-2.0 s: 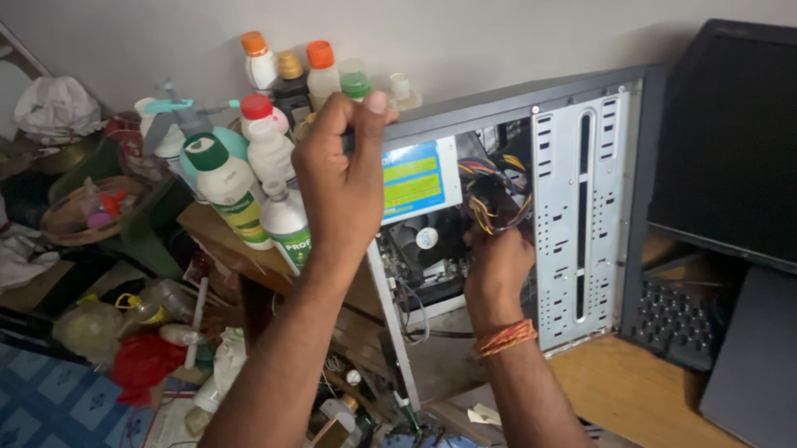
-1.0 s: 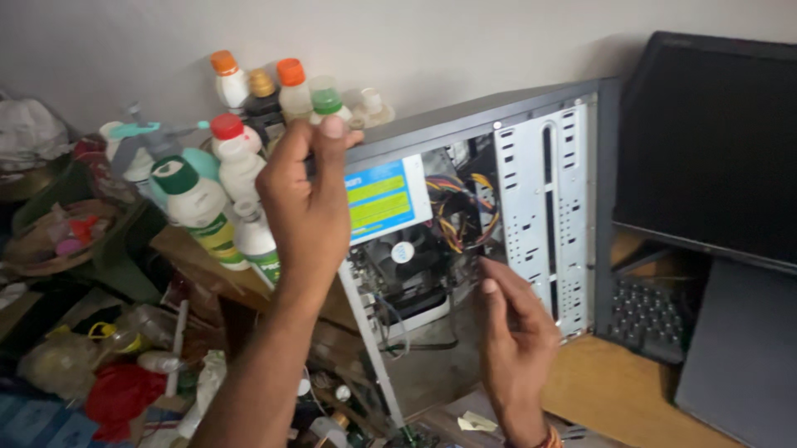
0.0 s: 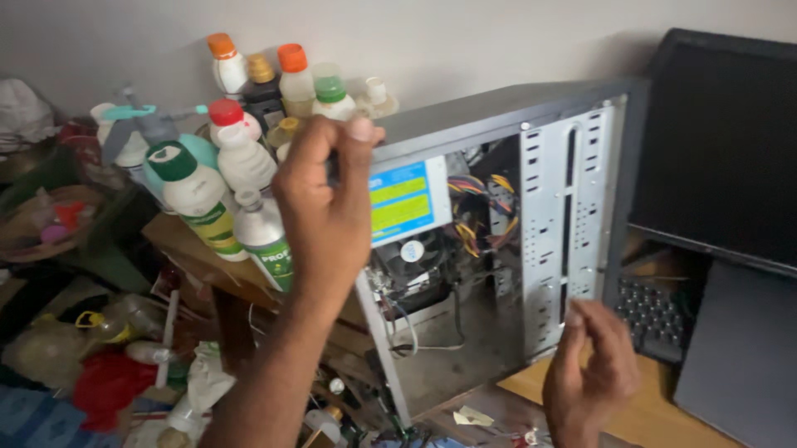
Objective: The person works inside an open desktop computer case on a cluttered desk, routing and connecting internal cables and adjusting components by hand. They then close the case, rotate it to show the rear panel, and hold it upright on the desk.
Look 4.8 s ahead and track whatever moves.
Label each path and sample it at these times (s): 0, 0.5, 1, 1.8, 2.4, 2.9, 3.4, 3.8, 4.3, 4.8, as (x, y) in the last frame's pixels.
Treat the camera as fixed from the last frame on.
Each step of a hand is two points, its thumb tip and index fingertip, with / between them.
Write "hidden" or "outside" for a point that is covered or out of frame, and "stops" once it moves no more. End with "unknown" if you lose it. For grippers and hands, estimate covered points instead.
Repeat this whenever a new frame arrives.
desktop computer case: (488, 244) (487, 247) (481, 262) (474, 267) (470, 267) (468, 268) (469, 269) (468, 269) (469, 271) (473, 274)
left hand: (364, 124)/(364, 150) (393, 132)/(375, 167) (392, 161)/(372, 196) (372, 165)/(360, 201) (367, 168)/(356, 201) (366, 169)/(355, 197) (368, 174)/(357, 202) (367, 176)/(359, 204) (365, 173)/(357, 197) (369, 172)/(362, 203)
right hand: (565, 314)/(574, 297) (480, 297)/(472, 305) (475, 302)/(470, 303) (468, 307)/(465, 305) (444, 316)/(447, 307) (446, 327)/(444, 326) (427, 331)/(424, 328) (410, 328)/(416, 329) (401, 314)/(410, 308) (404, 313)/(412, 309)

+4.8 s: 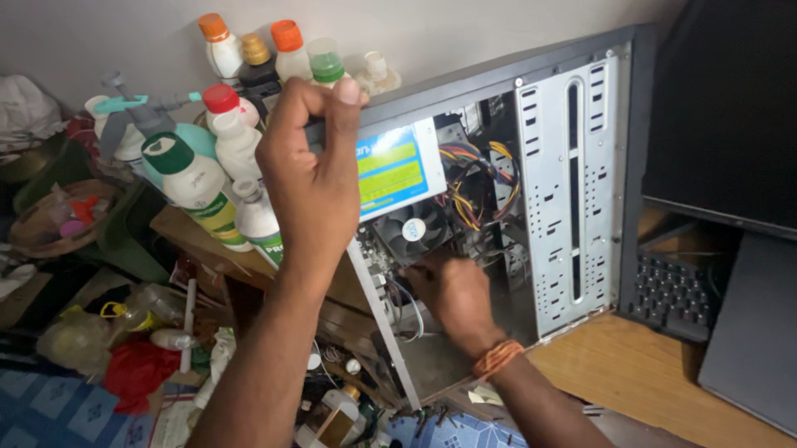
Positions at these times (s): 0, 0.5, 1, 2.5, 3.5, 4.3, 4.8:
desktop computer case: (478, 207) (484, 212) (485, 209) (475, 208) (471, 202) (468, 198) (466, 194)
left hand: (351, 88)/(347, 132) (356, 94)/(348, 140) (354, 91)/(344, 136) (340, 80)/(337, 115) (335, 67)/(332, 108) (335, 63)/(332, 103) (325, 48)/(328, 92)
right hand: (408, 272)/(417, 268) (429, 304)/(426, 299) (437, 298)/(415, 260) (424, 249)/(426, 247) (436, 237)/(440, 231) (378, 214)/(387, 221) (351, 199)/(375, 210)

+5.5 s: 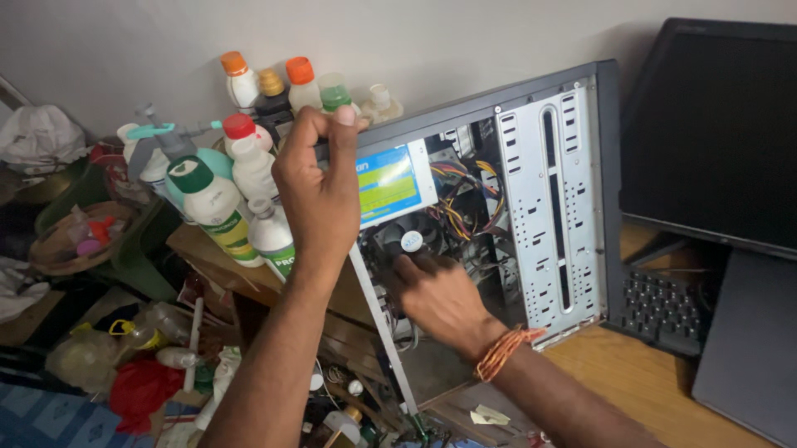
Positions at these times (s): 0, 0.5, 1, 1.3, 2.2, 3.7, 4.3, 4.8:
left hand: (348, 111)/(348, 145) (345, 112)/(346, 147) (344, 115)/(344, 148) (342, 113)/(340, 148) (345, 113)/(348, 141) (350, 112)/(350, 142) (348, 110)/(351, 138) (340, 110)/(354, 127)
right hand: (409, 291)/(393, 272) (415, 278)/(415, 247) (432, 276)/(436, 265) (440, 261)/(448, 254) (448, 210)/(449, 203) (437, 234)/(435, 240) (434, 215)/(428, 221) (526, 230)/(560, 204)

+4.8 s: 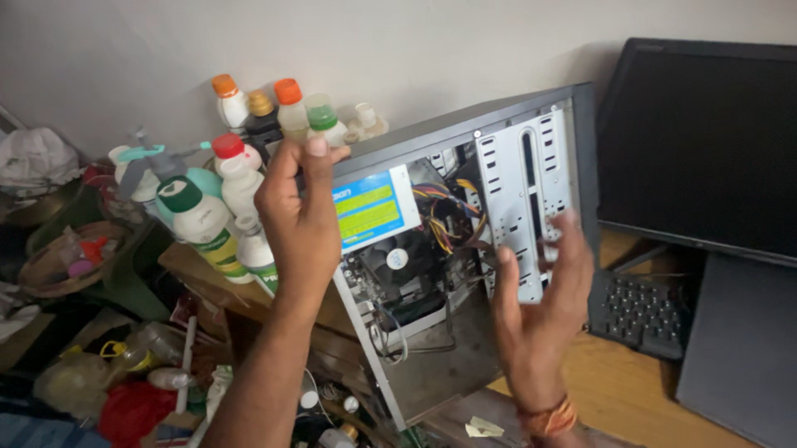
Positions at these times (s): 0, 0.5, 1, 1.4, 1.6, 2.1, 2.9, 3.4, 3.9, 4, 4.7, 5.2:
multicolored power cable bundle: (450, 217) (450, 217) (450, 217) (450, 217) (450, 217) (450, 217) (450, 217) (450, 217) (453, 195) (453, 196) (454, 198) (467, 189)
left hand: (319, 142)/(335, 156) (328, 146)/(337, 171) (332, 146)/(338, 168) (331, 144)/(340, 166) (331, 143)/(341, 168) (329, 144)/(339, 169) (328, 146)/(335, 168) (320, 147)/(340, 159) (321, 144)/(339, 159) (322, 145)/(340, 158) (326, 142)/(341, 164) (355, 166)/(346, 164)
right hand: (511, 255)/(545, 228) (503, 282)/(503, 266) (398, 301)/(406, 299) (390, 301)/(398, 300) (386, 313)/(390, 312) (392, 337)/(386, 331) (394, 300)/(395, 297) (418, 229)/(423, 209) (439, 227)/(445, 215) (441, 224)/(444, 215) (467, 208)/(473, 187) (604, 244)/(590, 256)

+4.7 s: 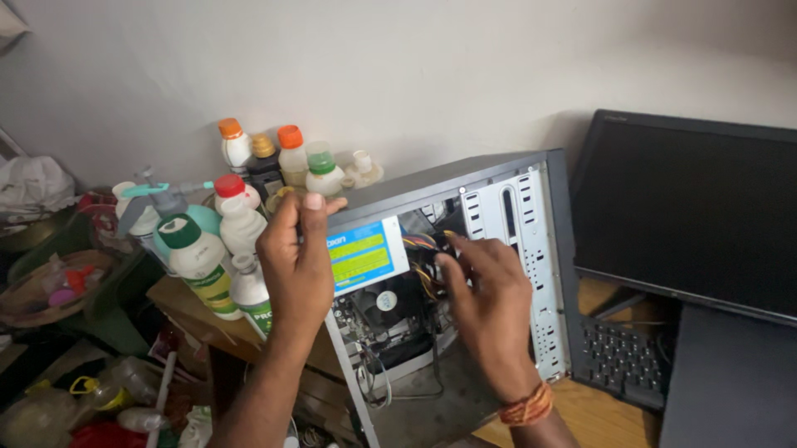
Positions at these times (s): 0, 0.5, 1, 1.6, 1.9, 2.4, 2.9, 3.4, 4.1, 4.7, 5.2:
desktop computer case: (438, 301) (439, 297) (431, 289) (440, 273) (430, 266) (440, 255) (437, 256) (438, 258) (470, 246) (463, 246) (485, 241)
left hand: (315, 197)/(328, 216) (341, 219)/(333, 216) (334, 183)/(326, 186) (405, 227)/(380, 224) (407, 283)/(397, 275) (445, 317)/(436, 313) (464, 330)/(447, 314) (325, 268)/(347, 266) (380, 296)/(385, 248) (379, 311)/(419, 292) (453, 306)/(417, 259)
right hand: (449, 261)/(455, 241) (583, 296)/(571, 308) (573, 292)/(562, 294) (550, 270)/(542, 262) (544, 272)/(531, 262) (553, 254)/(557, 235) (523, 243)/(543, 222) (533, 221)/(547, 203) (526, 187)/(500, 180) (569, 273)/(527, 272) (605, 254)/(558, 245)

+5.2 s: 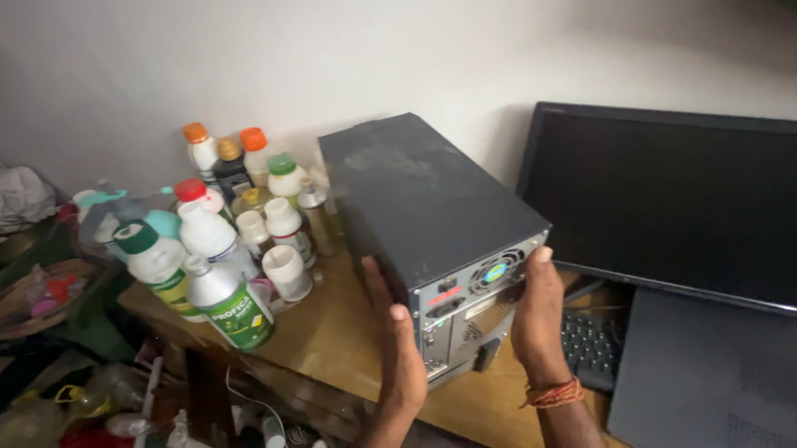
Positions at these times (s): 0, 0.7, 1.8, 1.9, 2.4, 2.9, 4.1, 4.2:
desktop computer case: (431, 243) (433, 241) (435, 239) (433, 239) (431, 237) (420, 248) (419, 214) (421, 214)
left hand: (392, 309)/(367, 263) (449, 277)/(441, 246) (421, 308)/(413, 241) (418, 309)/(412, 245) (416, 266)/(412, 222) (343, 165)/(354, 156) (375, 170)/(357, 137) (382, 171)/(360, 141)
right hand: (546, 251)/(508, 243) (531, 237)/(492, 244) (500, 294)/(504, 253) (499, 294)/(503, 252) (491, 275)/(475, 265) (486, 246)/(472, 261) (500, 245)/(480, 249) (504, 245)/(485, 246)

